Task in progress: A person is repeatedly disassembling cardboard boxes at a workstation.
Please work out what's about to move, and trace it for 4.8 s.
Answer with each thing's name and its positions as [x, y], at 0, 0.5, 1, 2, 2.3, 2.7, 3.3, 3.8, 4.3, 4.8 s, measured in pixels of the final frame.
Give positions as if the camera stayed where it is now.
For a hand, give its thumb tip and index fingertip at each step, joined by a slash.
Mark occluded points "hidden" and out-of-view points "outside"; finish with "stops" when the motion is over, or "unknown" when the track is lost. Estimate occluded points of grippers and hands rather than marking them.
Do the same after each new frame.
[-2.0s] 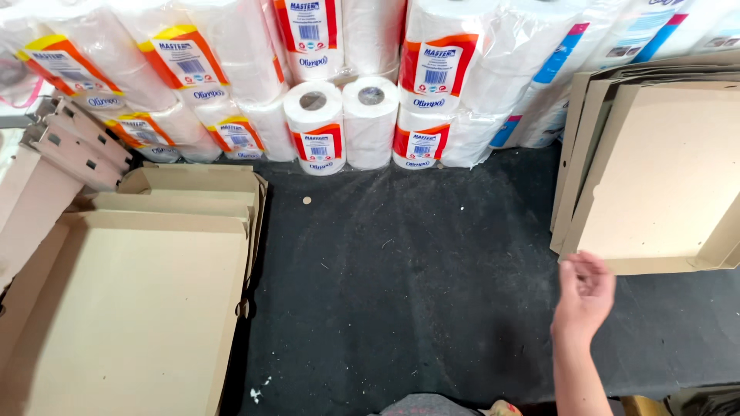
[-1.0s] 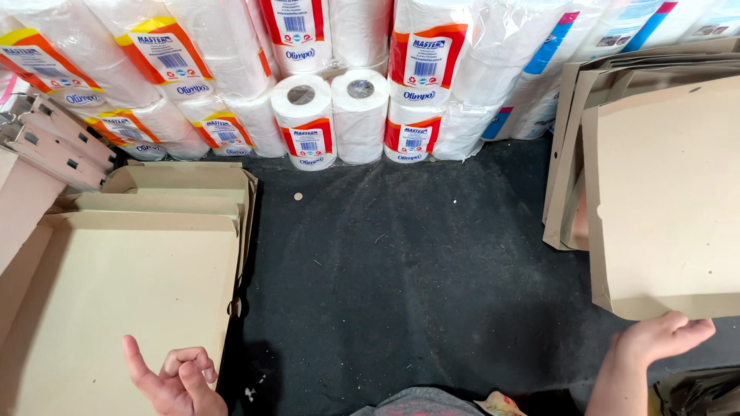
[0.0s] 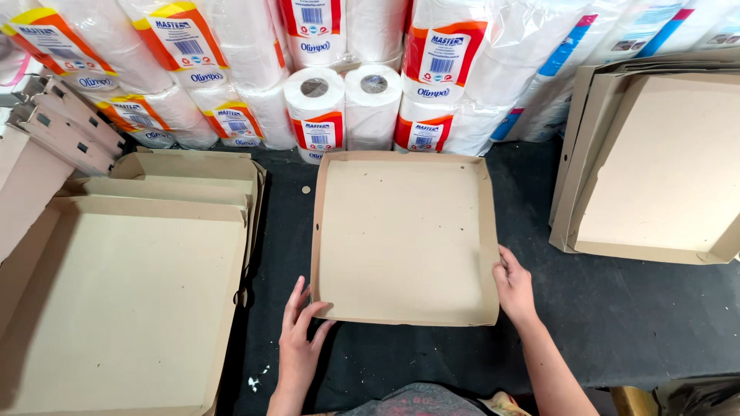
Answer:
shallow brown cardboard box: [405, 239] [396, 228] [397, 224] [399, 239] [392, 263] [390, 251] [390, 228] [393, 229] [395, 235] [391, 249]
left hand: [332, 321]/[330, 307] [339, 305]/[335, 307] [343, 300]/[338, 303] [360, 332]/[356, 330] [356, 367]/[366, 306] [364, 324]/[358, 319] [401, 300]/[397, 302] [403, 304]/[397, 304] [313, 276]/[326, 267] [403, 337]/[406, 338]
right hand: [499, 262]/[490, 245] [486, 262]/[485, 245] [477, 292]/[475, 288] [496, 282]/[496, 268] [498, 266]/[509, 247] [485, 275]/[500, 244] [471, 300]/[473, 297] [488, 300]/[485, 298] [497, 323]/[492, 324] [475, 298]/[472, 281]

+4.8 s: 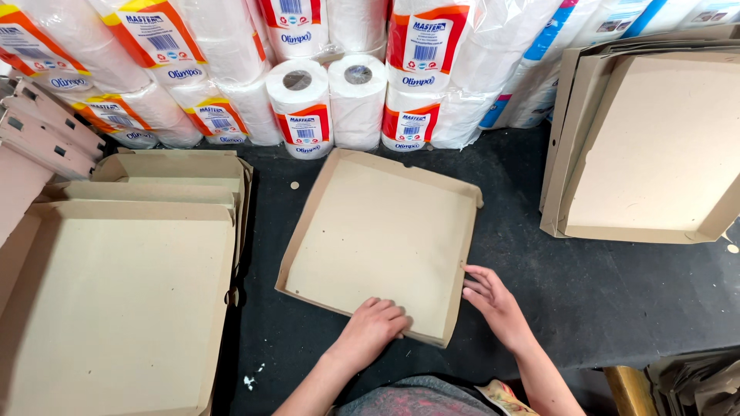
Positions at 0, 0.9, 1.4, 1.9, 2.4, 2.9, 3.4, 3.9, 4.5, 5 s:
shallow brown cardboard box: [383, 245] [363, 224] [367, 222] [369, 224] [382, 249] [373, 233] [375, 233] [377, 236] [378, 239] [379, 248]
left hand: [399, 332]/[402, 333] [423, 285]/[418, 288] [380, 278]/[383, 267] [277, 254]/[293, 246] [364, 332]/[379, 322] [424, 302]/[418, 303] [426, 301]/[418, 303] [409, 305]/[413, 290] [370, 311]/[336, 274] [289, 298]/[291, 276]
right hand: [469, 291]/[465, 273] [453, 285]/[450, 285] [470, 287]/[466, 283] [465, 290]/[471, 273] [475, 282]/[494, 255] [463, 301]/[466, 298] [464, 298]/[464, 297] [449, 284]/[446, 275] [415, 291]/[434, 248] [472, 277]/[466, 261]

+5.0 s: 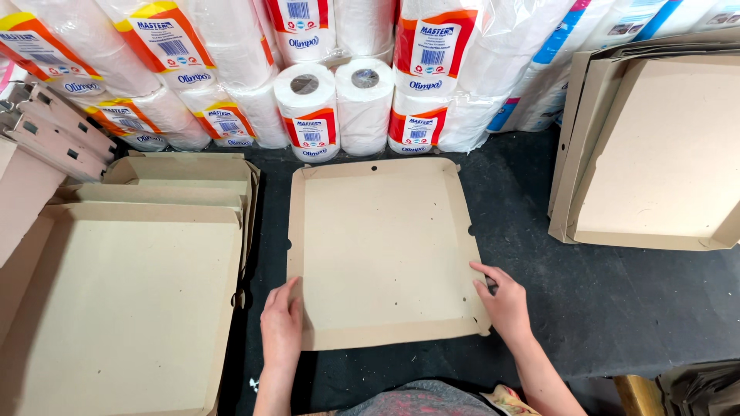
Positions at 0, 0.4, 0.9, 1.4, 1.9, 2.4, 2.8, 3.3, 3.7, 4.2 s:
shallow brown cardboard box: [384, 251] [383, 263] [383, 265] [385, 263] [386, 264] [290, 261] [146, 289] [131, 303] [109, 317] [108, 314]
left hand: [294, 300]/[296, 278] [365, 315]/[340, 281] [382, 323]/[351, 284] [341, 299]/[309, 264] [296, 270]/[288, 277] [204, 325]/[197, 313] [115, 404]/[93, 407] outside outside [106, 399]/outside
right hand: [477, 282]/[471, 265] [445, 270]/[449, 244] [391, 219]/[407, 183] [413, 230]/[426, 193] [474, 286]/[486, 262] [456, 275]/[452, 254] [453, 275]/[450, 253] [468, 277]/[464, 260] [467, 278]/[461, 262] [478, 282]/[473, 265]

